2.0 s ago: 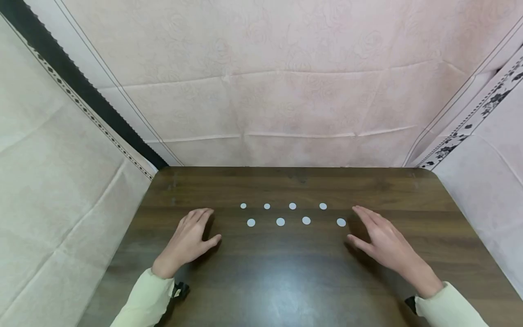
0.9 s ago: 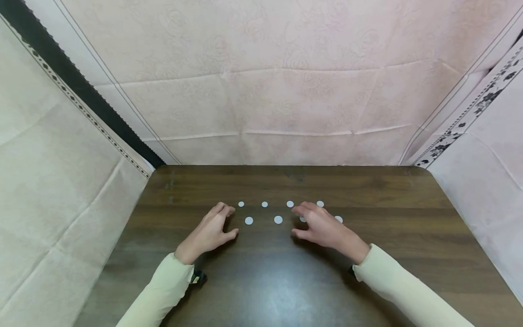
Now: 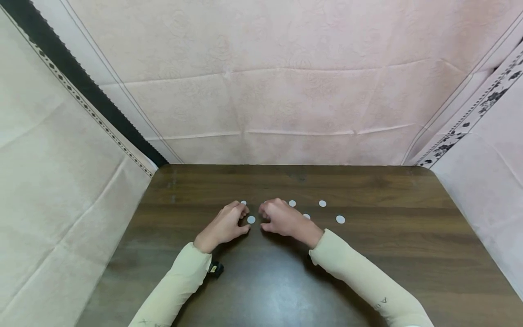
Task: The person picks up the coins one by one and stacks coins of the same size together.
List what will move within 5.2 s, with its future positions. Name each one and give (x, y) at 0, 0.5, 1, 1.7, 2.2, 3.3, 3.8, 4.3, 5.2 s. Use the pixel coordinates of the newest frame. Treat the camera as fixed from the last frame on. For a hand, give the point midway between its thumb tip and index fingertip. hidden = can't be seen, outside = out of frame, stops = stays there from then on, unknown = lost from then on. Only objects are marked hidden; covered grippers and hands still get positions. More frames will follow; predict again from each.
large silver coin: (251, 220) (251, 220) (251, 219) (251, 220) (254, 229) (259, 244) stops
left hand: (247, 220) (247, 221) (247, 222) (250, 224) (252, 232) (254, 246) stops
right hand: (259, 221) (255, 223) (253, 223) (253, 223) (259, 231) (266, 248) (272, 235) (282, 224) (278, 219)

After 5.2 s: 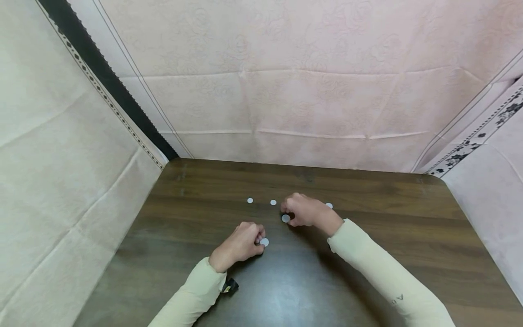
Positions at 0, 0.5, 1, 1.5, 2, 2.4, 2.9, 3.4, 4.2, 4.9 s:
large silver coin: (286, 219) (285, 218) (285, 218) (284, 218) (284, 218) (284, 219) (285, 222) (284, 227) (279, 236) (272, 242)
right hand: (284, 219) (287, 221) (288, 221) (287, 220) (287, 220) (284, 222) (286, 224) (284, 229) (279, 238) (274, 245)

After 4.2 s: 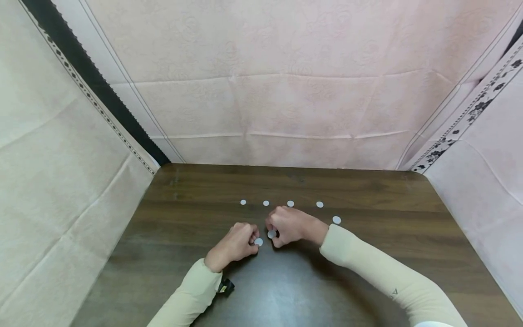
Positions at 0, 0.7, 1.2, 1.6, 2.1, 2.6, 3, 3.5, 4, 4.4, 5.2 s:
large silver coin: (271, 234) (265, 240) (263, 241) (262, 242) stops
right hand: (272, 237) (267, 243) (265, 245) (264, 245) (264, 244) stops

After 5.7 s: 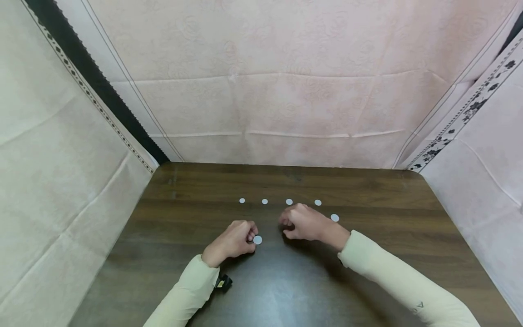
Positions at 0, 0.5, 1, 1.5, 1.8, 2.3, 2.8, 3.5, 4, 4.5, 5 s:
large silver coin: (302, 215) (302, 215) (301, 215) (300, 215) (301, 213) (302, 213) (300, 220) (292, 229) (287, 236) (280, 239) (277, 239)
right hand: (281, 229) (299, 217) (304, 218) (303, 215) (304, 214) (302, 216) (300, 221) (292, 230) (286, 238) (279, 240) (277, 241)

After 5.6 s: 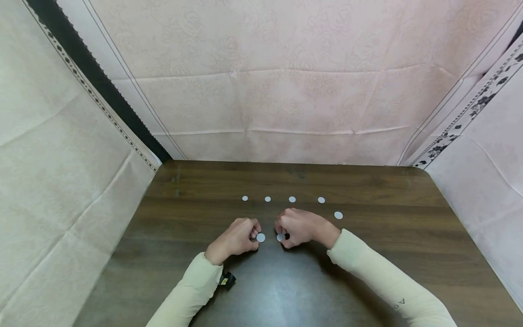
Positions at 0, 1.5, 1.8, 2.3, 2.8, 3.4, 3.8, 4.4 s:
left hand: (255, 239) (273, 236) (274, 237) (277, 237) stops
right hand: (280, 240) (282, 238) (284, 238) (284, 239) (290, 236) (323, 216) (331, 210) (337, 215)

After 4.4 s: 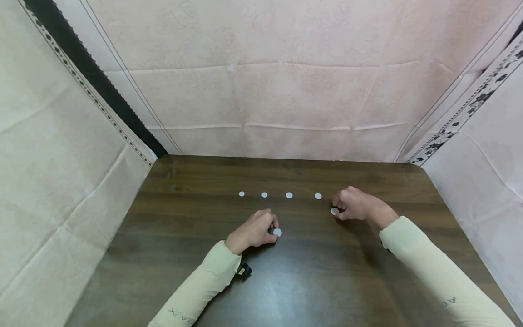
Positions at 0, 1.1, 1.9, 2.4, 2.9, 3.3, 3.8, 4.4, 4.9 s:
large silver coin: (335, 212) (333, 210) (330, 211) (319, 216) (308, 222) (299, 224) (286, 227) (281, 230) (280, 231)
right hand: (334, 212) (337, 213) (334, 213) (324, 217) (312, 223) (303, 226) (286, 229) (284, 233) (283, 234)

